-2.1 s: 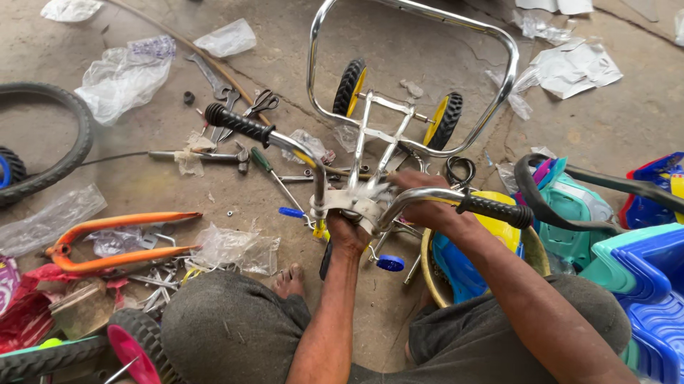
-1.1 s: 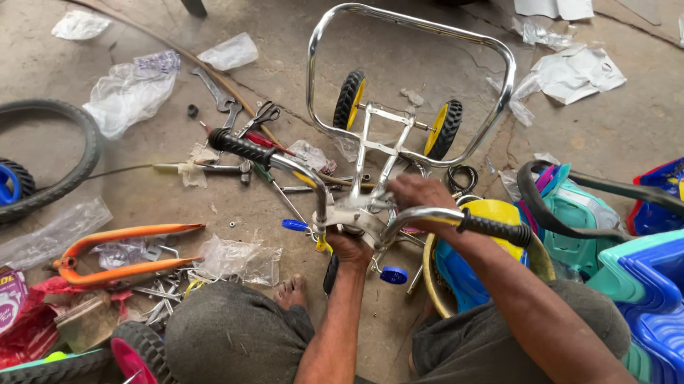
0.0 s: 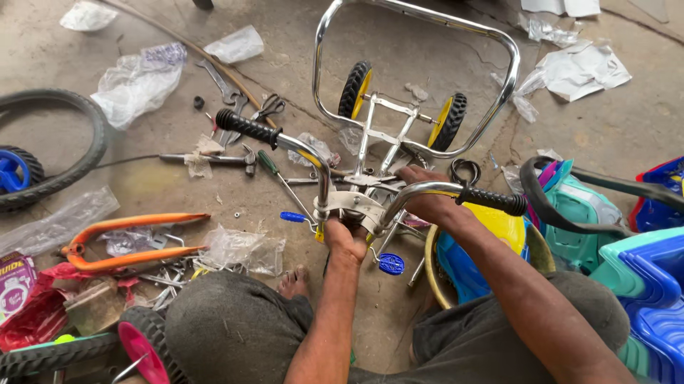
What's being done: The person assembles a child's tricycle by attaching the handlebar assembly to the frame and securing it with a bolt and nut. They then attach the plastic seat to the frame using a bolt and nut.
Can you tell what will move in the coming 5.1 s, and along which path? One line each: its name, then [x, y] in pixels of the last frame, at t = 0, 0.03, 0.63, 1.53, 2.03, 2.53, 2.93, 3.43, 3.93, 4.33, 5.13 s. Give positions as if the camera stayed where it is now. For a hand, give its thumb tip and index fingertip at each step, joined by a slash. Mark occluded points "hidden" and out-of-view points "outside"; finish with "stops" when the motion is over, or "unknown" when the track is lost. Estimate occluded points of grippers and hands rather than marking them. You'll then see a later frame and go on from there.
chrome tricycle with yellow wheels: [361, 190] [360, 189] [364, 183] [367, 187] [385, 194] [419, 165] [417, 106] [421, 83] [425, 63] [422, 50] [434, 43]
metal pliers: [374, 181] [369, 177] [385, 164] [415, 172] [420, 163] [531, 93] [469, 137] [461, 104] [479, 71] [491, 11] outside
left hand: [336, 206]/[347, 198] [334, 206]/[345, 196] [338, 201]/[349, 201] [345, 209]/[353, 207] [350, 199]/[353, 198] [377, 167]/[370, 195] [381, 80]/[388, 124] [386, 45]/[379, 91] [391, 24]/[388, 78] [388, 13]/[387, 67] [396, 9]/[397, 66]
right hand: [403, 194]/[398, 175] [404, 191]/[398, 173] [391, 181]/[389, 167] [387, 210]/[395, 203] [402, 202]/[408, 190] [492, 123]/[488, 124] [455, 139]/[450, 131] [446, 132]/[445, 125] [467, 86]/[463, 88] [473, 31]/[470, 21] [466, 22]/[459, 20]

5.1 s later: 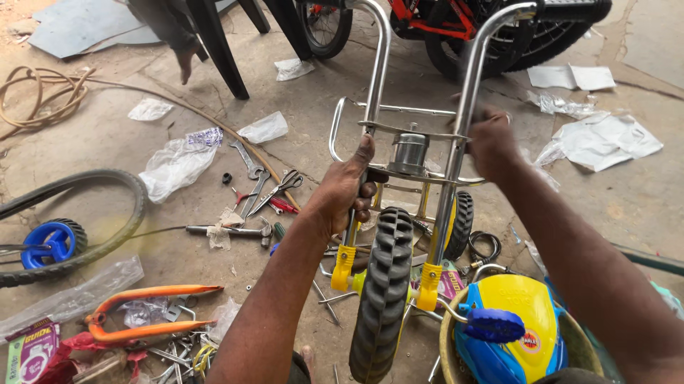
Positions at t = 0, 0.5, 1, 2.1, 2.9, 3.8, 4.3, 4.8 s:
chrome tricycle with yellow wheels: [408, 162] [405, 169] [403, 169] [403, 167] [388, 203] [391, 245] [396, 254] [395, 253]
metal pliers: [468, 91] [454, 73] [443, 93] [465, 88] hidden [476, 333] [424, 357] [398, 374]
left hand: [368, 137]/[377, 179] [361, 147]/[375, 186] [357, 146]/[378, 188] [358, 147]/[378, 186] [346, 185]/[349, 223] [380, 288]/[373, 277] [373, 325]/[356, 318] [385, 339]/[372, 328]
right hand: [451, 131]/[445, 129] [454, 123]/[442, 112] [456, 133]/[442, 125] [465, 124]/[449, 129] [451, 160]/[446, 164] [448, 332]/[450, 335] [404, 365]/[410, 366] outside/[400, 383]

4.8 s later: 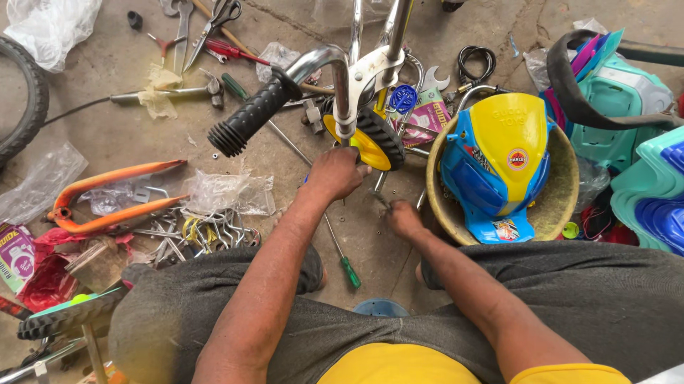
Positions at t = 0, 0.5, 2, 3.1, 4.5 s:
chrome tricycle with yellow wheels: [372, 73] [370, 62] [369, 60] [371, 51] [371, 51]
metal pliers: [383, 201] [364, 212] [360, 211] [447, 163] [383, 172]
left hand: [369, 171]/[353, 163] [359, 164]/[346, 151] [353, 172]/[343, 165] [384, 141]/[391, 133] [354, 138]/[346, 124]
right hand: [381, 209]/[385, 208] [370, 219]/[373, 214] [365, 219]/[364, 207] [430, 146]/[421, 144] [372, 211]/[365, 193]

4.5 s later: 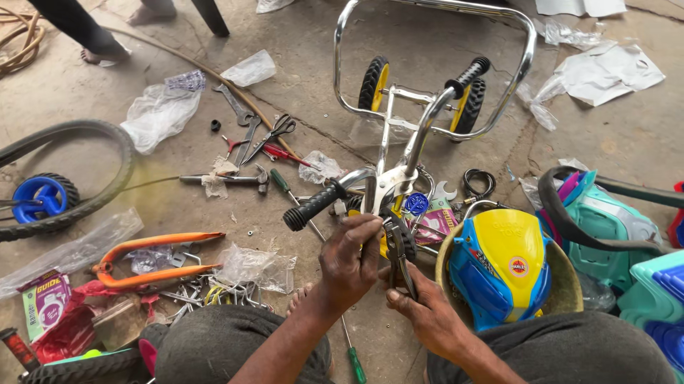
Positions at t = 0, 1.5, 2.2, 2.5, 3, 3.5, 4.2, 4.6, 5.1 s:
metal pliers: [399, 261] [411, 267] [407, 260] [404, 261] [408, 262] [403, 263] [412, 279] [415, 285] [410, 282]
small metal bolt: hidden [397, 245] [393, 263] [391, 264] [392, 266] [388, 269] [402, 269] [406, 275] [399, 271]
left hand: [380, 231]/[376, 221] [396, 258]/[390, 249] [374, 248]/[383, 249] [377, 250]/[387, 253] [383, 250]/[389, 254] [379, 255]/[385, 257] [404, 278]/[404, 250] [407, 288]/[410, 260] [400, 280]/[403, 256]
right hand: [388, 292]/[383, 278] [401, 281]/[398, 253] [397, 275]/[400, 241] [395, 274]/[398, 239] [398, 270]/[400, 238] [399, 270]/[397, 246] [400, 283]/[407, 260] [398, 291]/[415, 265] [392, 287]/[393, 271]

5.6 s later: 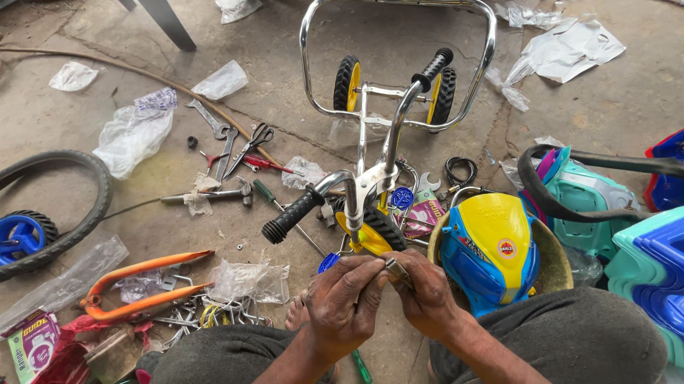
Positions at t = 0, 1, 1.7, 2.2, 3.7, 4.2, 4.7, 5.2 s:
chrome tricycle with yellow wheels: [376, 167] [376, 167] [376, 167] [376, 167] [423, 165] [410, 182] [418, 173] [414, 173]
metal pliers: [400, 274] [400, 271] [371, 290] [367, 323] stops
left hand: [385, 276]/[381, 262] [384, 274]/[378, 260] [360, 252]/[359, 252] [378, 258]/[384, 261] [403, 161]/[409, 181] [405, 183]/[403, 199] [417, 177]/[414, 190] [415, 173]/[415, 193]
right hand: [387, 277]/[385, 256] [387, 272]/[385, 247] [371, 298]/[373, 293] [394, 257]/[387, 250] [448, 209]/[450, 195] [427, 216]/[432, 207] [435, 207]/[435, 197] [432, 200]/[427, 192]

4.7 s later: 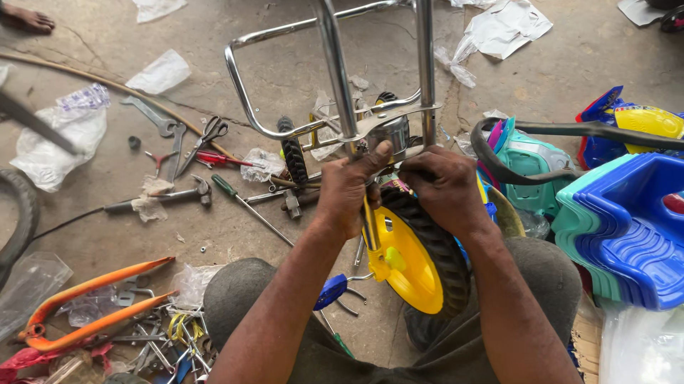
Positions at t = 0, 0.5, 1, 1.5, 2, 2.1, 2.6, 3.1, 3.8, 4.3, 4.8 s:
chrome tricycle with yellow wheels: [385, 144] [381, 143] [384, 142] [384, 144] [385, 146] [384, 148] [388, 160] [388, 161] [371, 151] [366, 159] [350, 159]
left hand: [385, 146]/[383, 161] [383, 141]/[384, 163] [386, 143]/[388, 164] [387, 144]/[389, 165] [388, 148]/[388, 170] [388, 150]/[388, 171] [388, 159]/[394, 179] [384, 159]/[386, 183] [346, 180]/[308, 168] [375, 190]/[342, 159] [359, 182]/[323, 158]
right hand: [404, 175]/[404, 165] [401, 168]/[396, 160] [400, 176]/[394, 167] [399, 171]/[400, 164] [399, 179]/[397, 173] [397, 183]/[395, 175] [386, 191]/[395, 186] [427, 177]/[438, 168] [404, 187]/[400, 189] [392, 201]/[387, 201] [385, 183]/[371, 172]

